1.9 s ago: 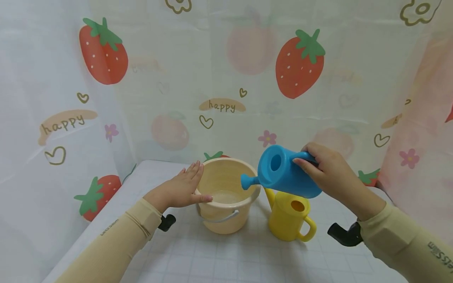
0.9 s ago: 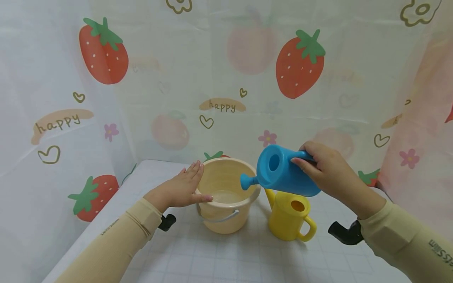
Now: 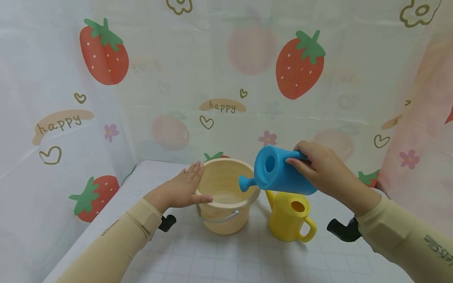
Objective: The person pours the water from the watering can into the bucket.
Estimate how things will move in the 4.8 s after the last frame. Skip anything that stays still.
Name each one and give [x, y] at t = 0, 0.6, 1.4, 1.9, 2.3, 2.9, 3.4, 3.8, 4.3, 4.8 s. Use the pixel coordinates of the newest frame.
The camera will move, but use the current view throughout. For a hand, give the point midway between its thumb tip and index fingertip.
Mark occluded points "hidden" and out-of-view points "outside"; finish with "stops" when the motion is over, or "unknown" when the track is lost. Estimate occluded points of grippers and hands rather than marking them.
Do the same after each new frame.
blue watering can: [285, 170] [282, 168] [278, 166] [275, 165] stops
right hand: [282, 160] [278, 160] [274, 160] [271, 164] [272, 165] [271, 168] stops

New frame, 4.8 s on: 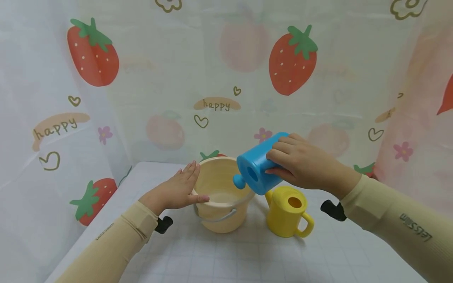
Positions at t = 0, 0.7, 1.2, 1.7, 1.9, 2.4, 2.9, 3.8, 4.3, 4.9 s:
blue watering can: [265, 163] [267, 163] [268, 164] [278, 168] [281, 170] [287, 173] [290, 178] [319, 188] [349, 197] [352, 205]
right hand: [264, 169] [266, 171] [266, 171] [276, 165] [281, 162] [294, 160] [304, 164] [337, 178] [365, 190] [368, 203]

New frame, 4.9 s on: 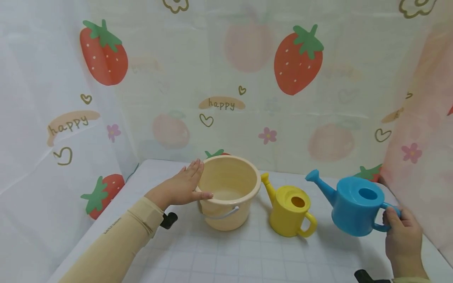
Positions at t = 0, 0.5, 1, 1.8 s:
blue watering can: [357, 206] [351, 215] [348, 218] [350, 222]
right hand: [373, 205] [365, 213] [362, 215] [364, 223]

